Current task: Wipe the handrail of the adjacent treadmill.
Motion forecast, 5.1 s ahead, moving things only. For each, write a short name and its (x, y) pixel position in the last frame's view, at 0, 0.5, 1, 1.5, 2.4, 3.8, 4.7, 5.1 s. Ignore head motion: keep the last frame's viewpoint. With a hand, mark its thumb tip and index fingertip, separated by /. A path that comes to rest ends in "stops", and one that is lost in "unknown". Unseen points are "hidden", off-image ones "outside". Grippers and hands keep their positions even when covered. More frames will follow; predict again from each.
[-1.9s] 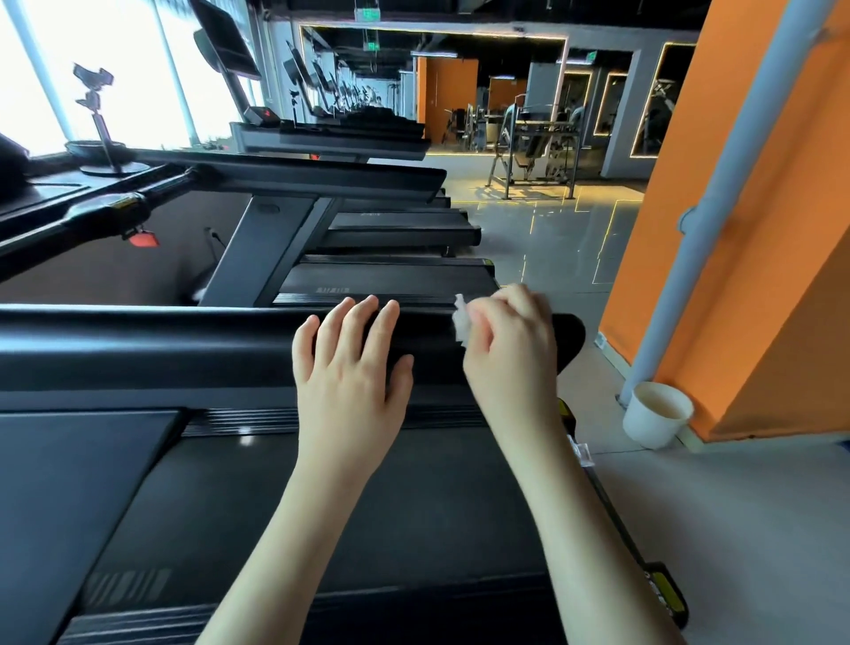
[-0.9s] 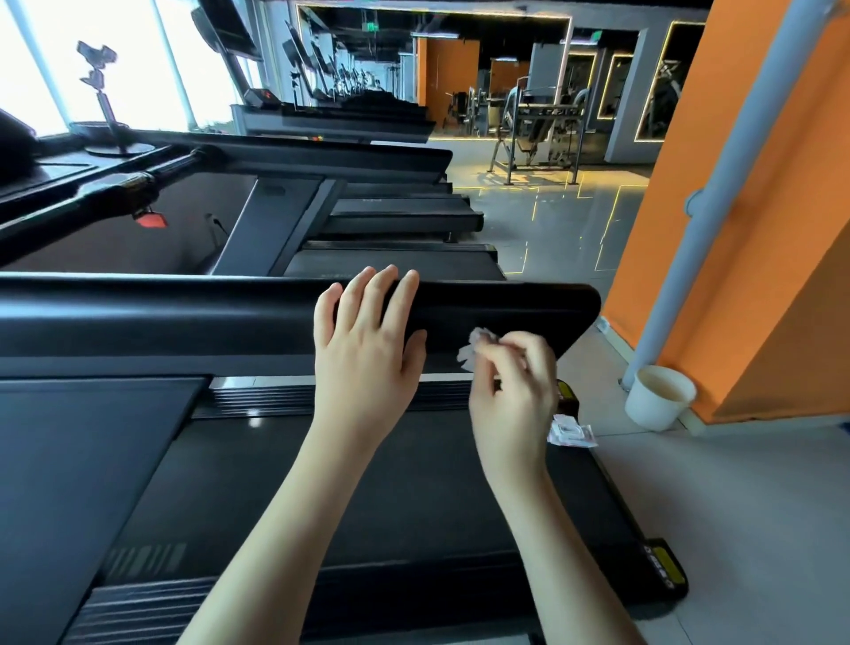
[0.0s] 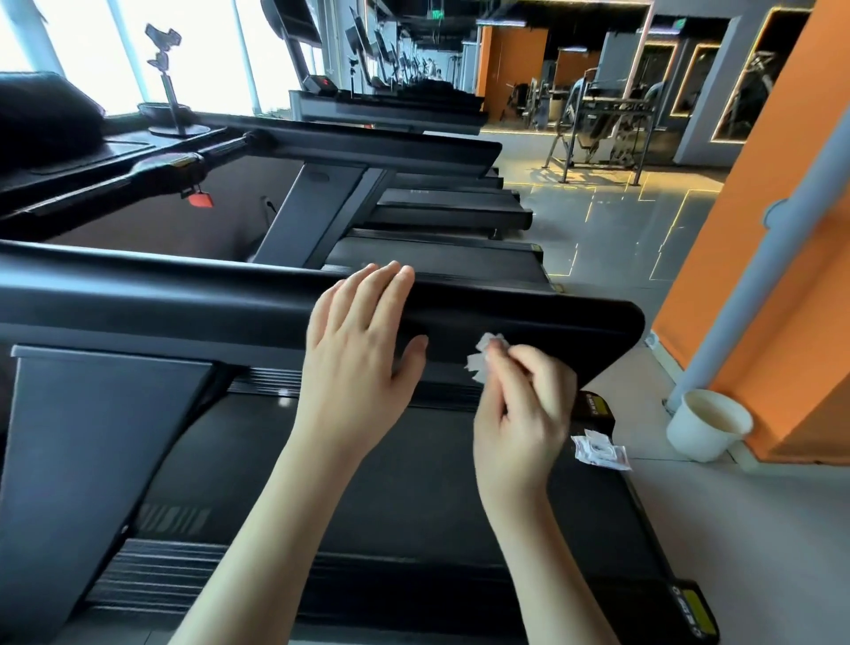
small crumpled white wipe: (486, 356) (464, 289) (470, 297) (440, 356) (468, 338) (447, 330) (401, 339) (391, 272)
left hand: (413, 329)/(397, 270) (370, 317)/(357, 268) (371, 317)/(358, 268) (371, 317)/(357, 266) (363, 324)/(348, 262) (333, 319)/(319, 265) (294, 314)/(285, 260) (293, 313)/(283, 257)
right hand: (507, 351)/(501, 340) (488, 277)/(472, 285) (493, 299)/(475, 282) (460, 353)/(449, 367) (485, 332)/(483, 323) (471, 330)/(454, 328) (419, 329)/(413, 325) (407, 258)/(393, 264)

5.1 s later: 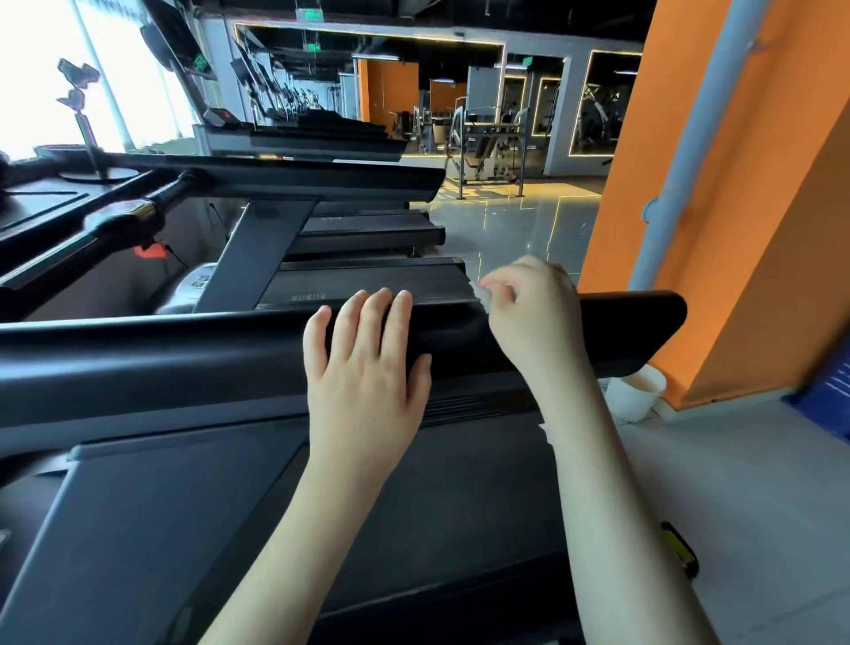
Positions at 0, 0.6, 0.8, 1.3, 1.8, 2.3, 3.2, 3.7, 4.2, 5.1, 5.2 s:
small crumpled white wipe: (482, 295) (485, 334) (488, 357) (482, 376) (464, 371) (430, 317) (441, 341) (418, 384) (433, 349) (337, 341) (367, 326)
left hand: (412, 348)/(388, 295) (413, 347)/(385, 295) (412, 348)/(387, 296) (402, 350)/(372, 297) (353, 348)/(324, 299) (354, 348)/(323, 298) (324, 350)/(291, 299) (321, 351)/(290, 302) (296, 356)/(273, 303) (293, 356)/(270, 303) (292, 358)/(263, 301)
right hand: (502, 280)/(480, 287) (516, 331)/(487, 314) (506, 355)/(495, 338) (501, 366)/(493, 371) (479, 365)/(473, 360) (456, 305)/(429, 304) (463, 342)/(445, 322) (431, 378)/(423, 383) (453, 339)/(446, 335) (347, 319)/(334, 326) (386, 305)/(374, 309)

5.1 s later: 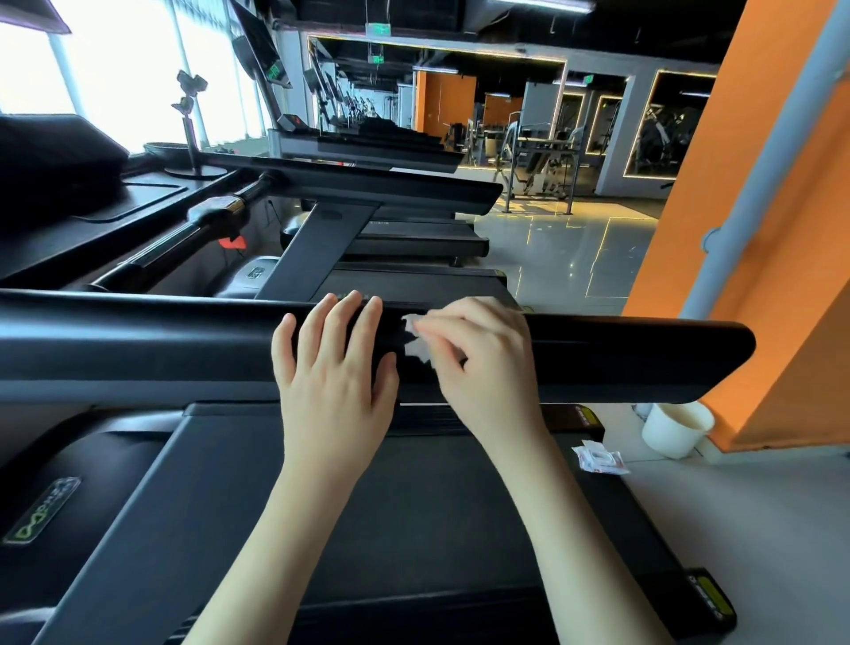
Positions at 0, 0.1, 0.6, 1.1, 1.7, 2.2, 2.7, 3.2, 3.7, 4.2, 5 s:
small crumpled white wipe: (418, 338) (444, 328) (461, 367) (422, 378) (422, 340) (391, 301) (384, 354) (387, 389) (383, 365) (347, 307) (380, 359)
left hand: (377, 347)/(362, 299) (377, 349)/(357, 296) (364, 348)/(336, 300) (365, 349)/(338, 299) (332, 340)/(297, 297) (333, 340)/(297, 296) (300, 333)/(272, 294) (299, 336)/(272, 294) (288, 344)/(267, 295) (254, 340)/(227, 290) (251, 341)/(228, 289)
right hand: (429, 319)/(417, 325) (464, 310)/(452, 313) (483, 364)/(467, 358) (440, 373)/(434, 373) (451, 327)/(426, 322) (418, 289)/(393, 301) (415, 342)/(394, 343) (415, 382)/(397, 379) (410, 356)/(398, 350) (367, 292)/(354, 304) (405, 361)/(384, 358)

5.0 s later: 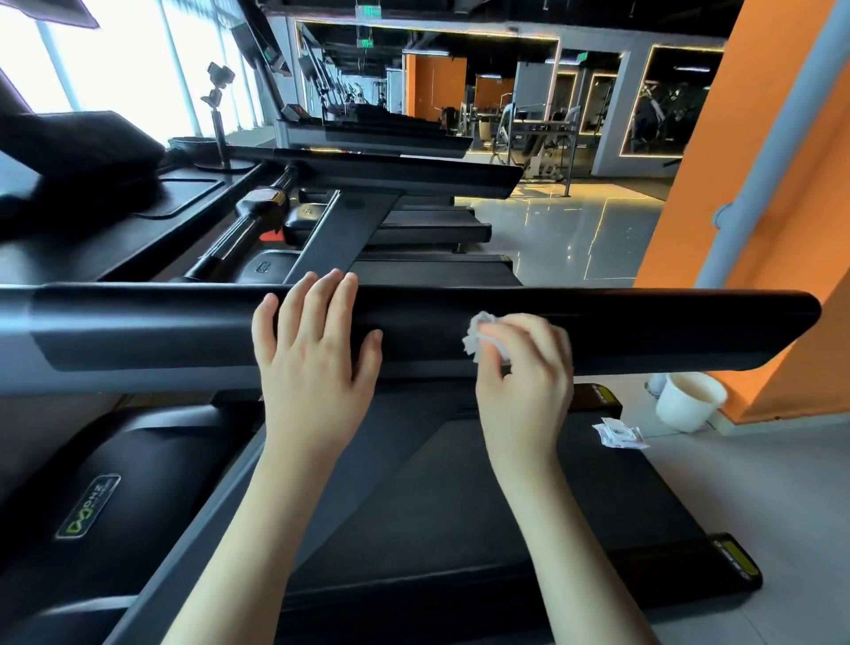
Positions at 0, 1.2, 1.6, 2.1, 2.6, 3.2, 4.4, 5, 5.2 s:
small crumpled white wipe: (481, 336) (398, 292) (422, 310) (458, 327) (388, 372) (401, 332) (355, 315) (374, 354) (337, 364)
left hand: (364, 323)/(336, 275) (362, 328)/(334, 278) (366, 328)/(339, 278) (298, 323)/(274, 277) (296, 323)/(274, 279) (292, 324)/(272, 278) (296, 323)/(275, 279) (272, 324)/(250, 275) (271, 323)/(252, 277)
right hand: (504, 337)/(486, 335) (418, 278)/(397, 292) (442, 291)/(423, 298) (479, 319)/(457, 319) (415, 364)/(399, 368) (423, 322)/(418, 317) (382, 307)/(358, 298) (400, 348)/(380, 349) (367, 352)/(349, 352)

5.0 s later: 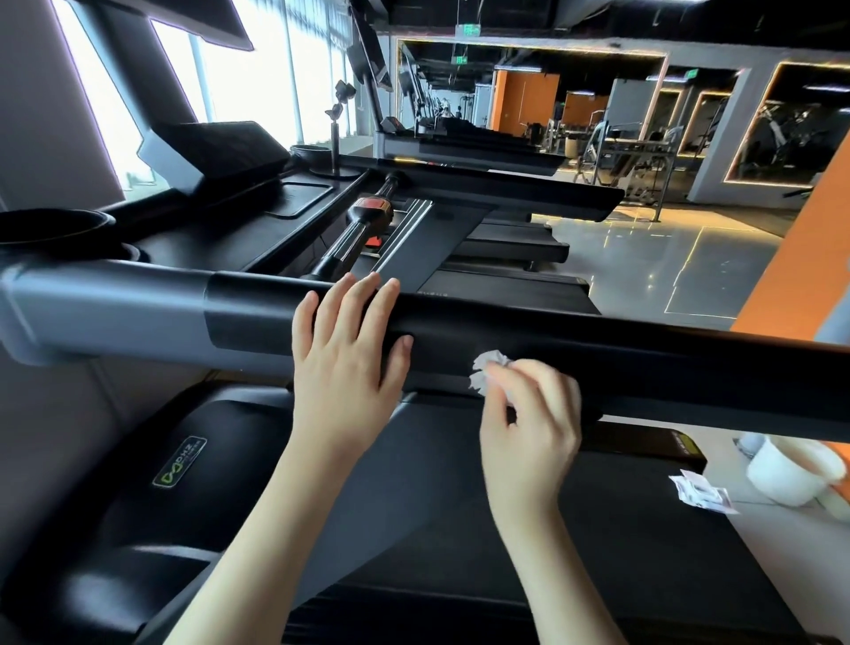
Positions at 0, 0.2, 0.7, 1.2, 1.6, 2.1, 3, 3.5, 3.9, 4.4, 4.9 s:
small crumpled white wipe: (487, 371) (450, 376) (460, 301) (413, 312) (424, 350) (457, 366) (397, 297) (414, 284) (425, 294) (403, 347) (412, 347)
left hand: (398, 330)/(381, 281) (397, 329)/(382, 283) (397, 331)/(382, 285) (357, 314)/(342, 278) (354, 314)/(340, 277) (353, 316)/(341, 277) (353, 320)/(340, 278) (352, 318)/(340, 276) (351, 322)/(340, 278) (319, 325)/(312, 274) (314, 331)/(311, 275)
right hand: (516, 370)/(494, 368) (480, 368)/(462, 366) (489, 291)/(468, 282) (436, 301)/(416, 303) (461, 353)/(430, 336) (490, 359)/(467, 357) (420, 285)/(401, 291) (435, 267)/(422, 273) (439, 286)/(427, 291) (420, 357)/(415, 345) (433, 350)/(427, 344)

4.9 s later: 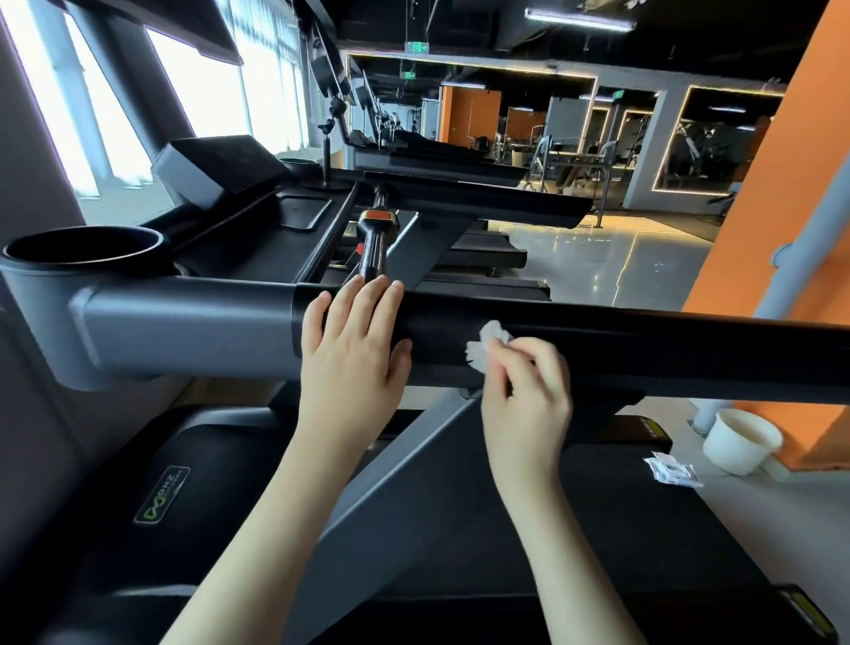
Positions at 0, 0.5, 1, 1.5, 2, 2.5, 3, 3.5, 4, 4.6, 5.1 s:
small crumpled white wipe: (486, 346) (461, 338) (447, 298) (427, 288) (433, 310) (453, 362) (441, 381) (463, 304) (408, 288) (424, 287) (416, 327)
left hand: (396, 336)/(384, 284) (397, 339)/(385, 285) (398, 341)/(386, 288) (385, 327)/(367, 283) (382, 324)/(362, 282) (383, 324)/(363, 280) (383, 324)/(363, 280) (383, 324)/(363, 282) (383, 326)/(363, 284) (358, 324)/(344, 283) (359, 324)/(332, 280)
right hand: (508, 346)/(500, 342) (489, 340)/(477, 333) (472, 290)/(448, 301) (448, 276)/(427, 289) (458, 300)/(440, 299) (485, 351)/(463, 354) (466, 374)/(449, 374) (497, 288)/(468, 285) (434, 270)/(413, 287) (454, 278)/(427, 290) (445, 322)/(426, 310)

